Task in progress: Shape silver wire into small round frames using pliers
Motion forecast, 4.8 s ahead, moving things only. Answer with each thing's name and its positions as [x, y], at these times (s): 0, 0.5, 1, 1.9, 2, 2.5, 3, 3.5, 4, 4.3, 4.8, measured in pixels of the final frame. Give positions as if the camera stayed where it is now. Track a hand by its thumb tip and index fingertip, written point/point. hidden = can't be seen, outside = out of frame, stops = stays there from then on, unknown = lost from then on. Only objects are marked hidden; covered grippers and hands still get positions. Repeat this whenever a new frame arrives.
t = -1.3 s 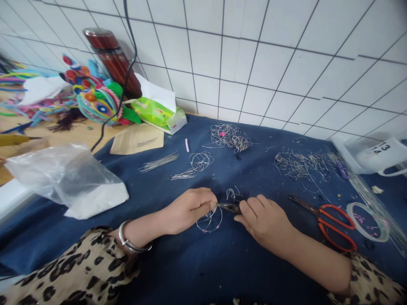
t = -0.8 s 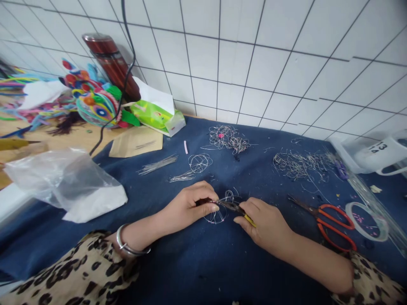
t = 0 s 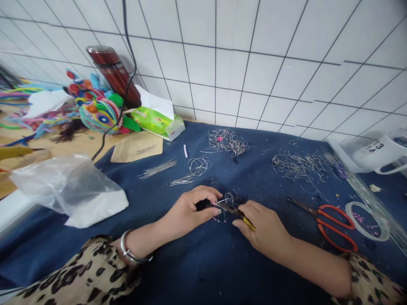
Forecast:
left hand: [219, 210]/[218, 206] [221, 210]/[214, 205] [216, 203]/[218, 202] [215, 204]/[218, 203] stops

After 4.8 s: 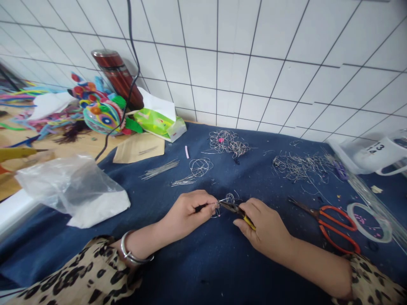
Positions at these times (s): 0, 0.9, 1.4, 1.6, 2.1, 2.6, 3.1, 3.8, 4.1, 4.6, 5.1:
round silver wire frame with beads: [214, 208] [213, 212] [210, 218] [210, 220] [210, 220] [211, 221] [212, 221] [217, 215] [218, 215] [216, 218] [212, 222]
left hand: [215, 206]/[218, 212] [215, 207]/[216, 213] [213, 207]/[214, 214] [212, 210]/[213, 216] [213, 209]/[213, 216] [215, 208]/[212, 217] [214, 210]/[212, 220] [218, 206]/[218, 217] [218, 208]/[219, 216] [219, 207]/[219, 216] [215, 209]/[213, 217]

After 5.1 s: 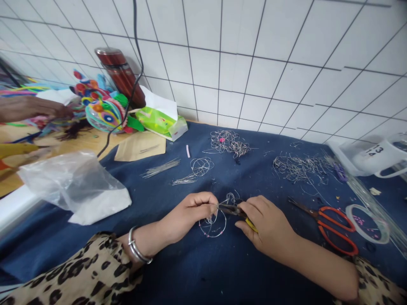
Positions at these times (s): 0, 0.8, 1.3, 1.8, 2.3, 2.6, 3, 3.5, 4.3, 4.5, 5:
yellow-handled pliers: [238, 211] [238, 209] [261, 188] [263, 186] [262, 186] [263, 187] [274, 183] [277, 184] [275, 187] stops
round silver wire frame with beads: [213, 221] [214, 221] [241, 193] [247, 186] [247, 187] [247, 189] [259, 182] [260, 186] [258, 192] [256, 193] [258, 188]
left hand: [216, 208]/[214, 216] [220, 205]/[219, 214] [244, 183]/[244, 188] [250, 175]/[250, 182] [250, 177]/[250, 182] [251, 179]/[250, 185] [262, 172]/[261, 179] [262, 176]/[261, 183] [261, 181]/[261, 188] [261, 183]/[261, 189] [261, 179]/[258, 186]
right hand: [239, 224]/[239, 209] [242, 221]/[241, 203] [269, 198]/[266, 183] [266, 194]/[266, 179] [263, 194]/[263, 181] [266, 195]/[264, 183] [277, 193]/[276, 178] [282, 190]/[279, 177] [279, 195]/[279, 180] [279, 195]/[277, 180] [277, 195]/[274, 187]

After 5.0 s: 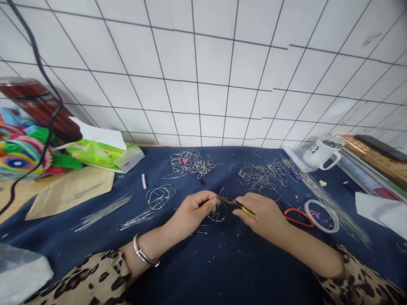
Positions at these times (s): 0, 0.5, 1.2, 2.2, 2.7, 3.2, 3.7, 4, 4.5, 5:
right hand: [236, 212]/[235, 203] [236, 214]/[235, 204] [239, 209]/[236, 197] [237, 214]/[237, 200] [240, 211]/[238, 199] [242, 210]/[240, 197] [243, 210]/[241, 197] [242, 210]/[240, 198] [237, 213]/[237, 201] [242, 211]/[240, 198]

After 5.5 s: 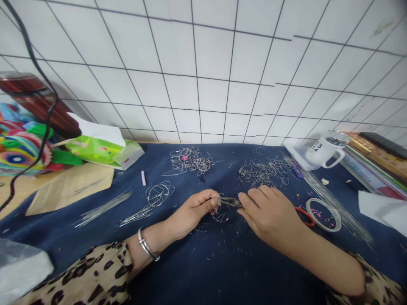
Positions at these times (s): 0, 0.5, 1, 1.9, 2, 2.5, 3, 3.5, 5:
left hand: [219, 199]/[220, 207] [219, 199]/[219, 208] [220, 202]/[220, 211] [218, 202]/[219, 210] [219, 201]/[220, 210] [219, 200]/[222, 206] [216, 194]/[223, 196] [217, 195]/[224, 195] [215, 194]/[223, 190]

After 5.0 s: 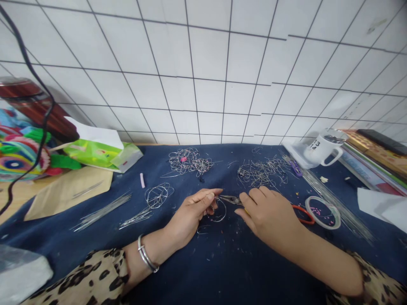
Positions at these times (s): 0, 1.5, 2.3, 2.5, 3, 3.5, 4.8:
round silver wire frame with beads: [216, 209] [221, 209] [222, 210] [222, 211] [222, 212] stops
left hand: [214, 194]/[222, 190] [216, 197]/[218, 198] [218, 200]/[220, 199] [218, 200]/[219, 200] [218, 200]/[220, 199] [218, 200]/[219, 201] [219, 200]/[219, 203]

